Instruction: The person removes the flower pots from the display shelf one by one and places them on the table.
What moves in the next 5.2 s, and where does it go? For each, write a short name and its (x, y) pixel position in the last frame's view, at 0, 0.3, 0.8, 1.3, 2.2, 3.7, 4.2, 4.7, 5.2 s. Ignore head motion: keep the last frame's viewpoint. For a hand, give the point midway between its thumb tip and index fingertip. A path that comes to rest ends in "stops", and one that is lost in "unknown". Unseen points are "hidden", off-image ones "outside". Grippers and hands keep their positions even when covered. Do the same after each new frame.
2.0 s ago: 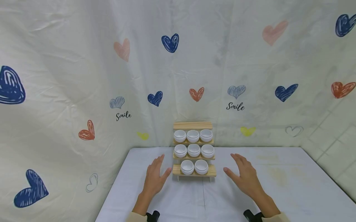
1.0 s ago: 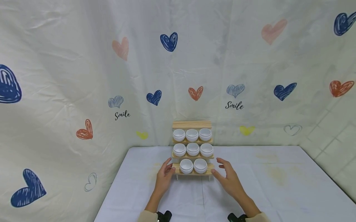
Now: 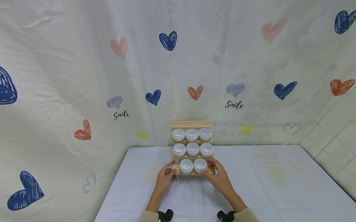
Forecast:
small white flower pot: (200, 165) (200, 165) (200, 165) (201, 165) (201, 165) (207, 165) (214, 164) (218, 163) (221, 163)
right hand: (209, 166) (207, 166) (206, 167) (204, 166) (205, 166) (210, 165) (217, 163) (222, 163) (224, 163)

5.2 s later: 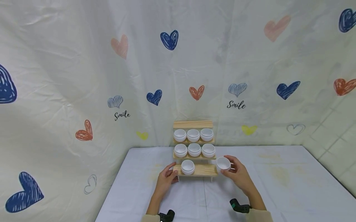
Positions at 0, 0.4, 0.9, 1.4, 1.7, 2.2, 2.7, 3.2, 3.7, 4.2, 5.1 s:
small white flower pot: (224, 164) (225, 163) (227, 164) (228, 165) (227, 163) (226, 158) (225, 155) stops
right hand: (227, 163) (229, 163) (231, 164) (232, 165) (232, 163) (231, 158) (230, 155) stops

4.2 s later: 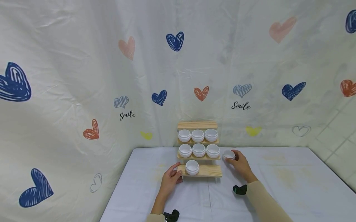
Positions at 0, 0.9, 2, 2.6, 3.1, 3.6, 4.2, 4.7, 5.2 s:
right hand: (234, 156) (234, 155) (230, 161) (213, 170) (205, 170) (201, 169) (198, 168) stops

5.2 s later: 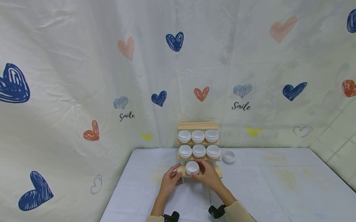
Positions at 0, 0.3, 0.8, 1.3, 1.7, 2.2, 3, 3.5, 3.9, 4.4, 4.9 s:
small white flower pot: (192, 168) (192, 168) (193, 168) (193, 168) (195, 168) (196, 168) (199, 168) (200, 167) (204, 167) (210, 165) (219, 161)
right hand: (197, 168) (196, 169) (197, 169) (197, 168) (198, 168) (200, 168) (202, 168) (204, 168) (208, 167) (215, 165) (224, 161)

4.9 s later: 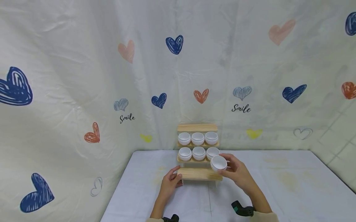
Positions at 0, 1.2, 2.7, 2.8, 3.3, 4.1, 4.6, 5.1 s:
small white flower pot: (219, 163) (234, 160) (246, 164) (247, 164) (249, 169) (249, 168) (247, 163) (246, 160)
right hand: (223, 163) (239, 158) (250, 163) (251, 164) (253, 168) (255, 166) (253, 163) (251, 160)

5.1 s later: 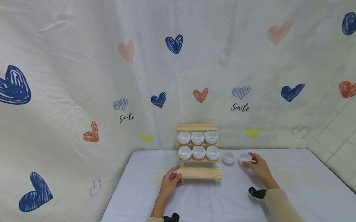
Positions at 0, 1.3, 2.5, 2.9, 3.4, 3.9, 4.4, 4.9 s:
right hand: (251, 159) (249, 158) (248, 158) (248, 157) (249, 157) (255, 159) (242, 155) (226, 151)

